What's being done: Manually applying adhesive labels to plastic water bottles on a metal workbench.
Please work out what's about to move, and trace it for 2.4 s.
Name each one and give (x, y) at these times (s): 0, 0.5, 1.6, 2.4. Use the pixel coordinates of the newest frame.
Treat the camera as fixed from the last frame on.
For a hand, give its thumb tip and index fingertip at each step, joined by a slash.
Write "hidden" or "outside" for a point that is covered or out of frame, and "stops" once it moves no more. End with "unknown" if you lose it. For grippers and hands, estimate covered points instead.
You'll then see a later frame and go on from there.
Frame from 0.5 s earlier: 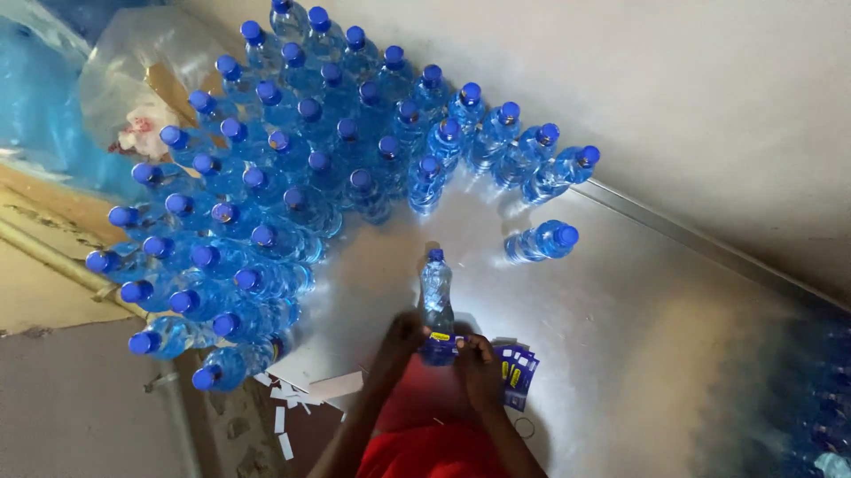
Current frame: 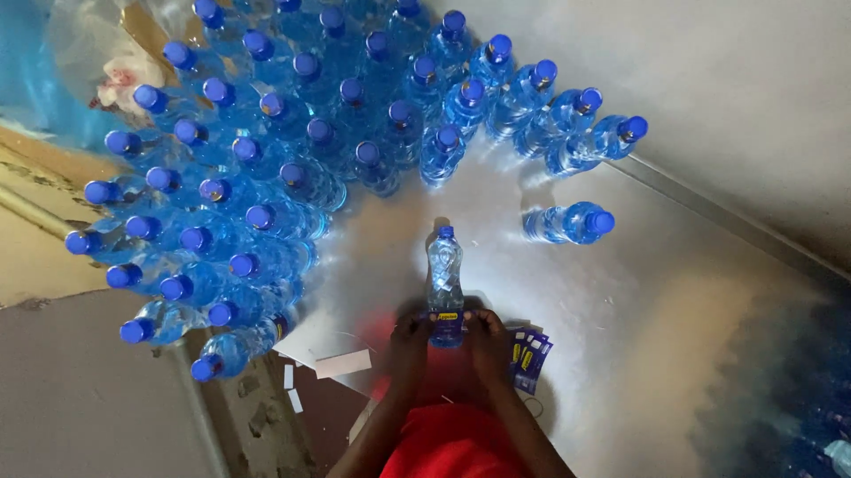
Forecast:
clear water bottle with blue cap: (445, 287) (445, 287) (453, 292) (618, 430)
purple and yellow adhesive label: (447, 323) (447, 320) (461, 320) (573, 423)
left hand: (430, 316)/(433, 306) (435, 300)/(436, 318) (435, 310)/(432, 299) (560, 450)/(606, 404)
right hand: (468, 312)/(464, 314) (465, 307)/(463, 317) (476, 306)/(453, 302) (597, 411)/(589, 409)

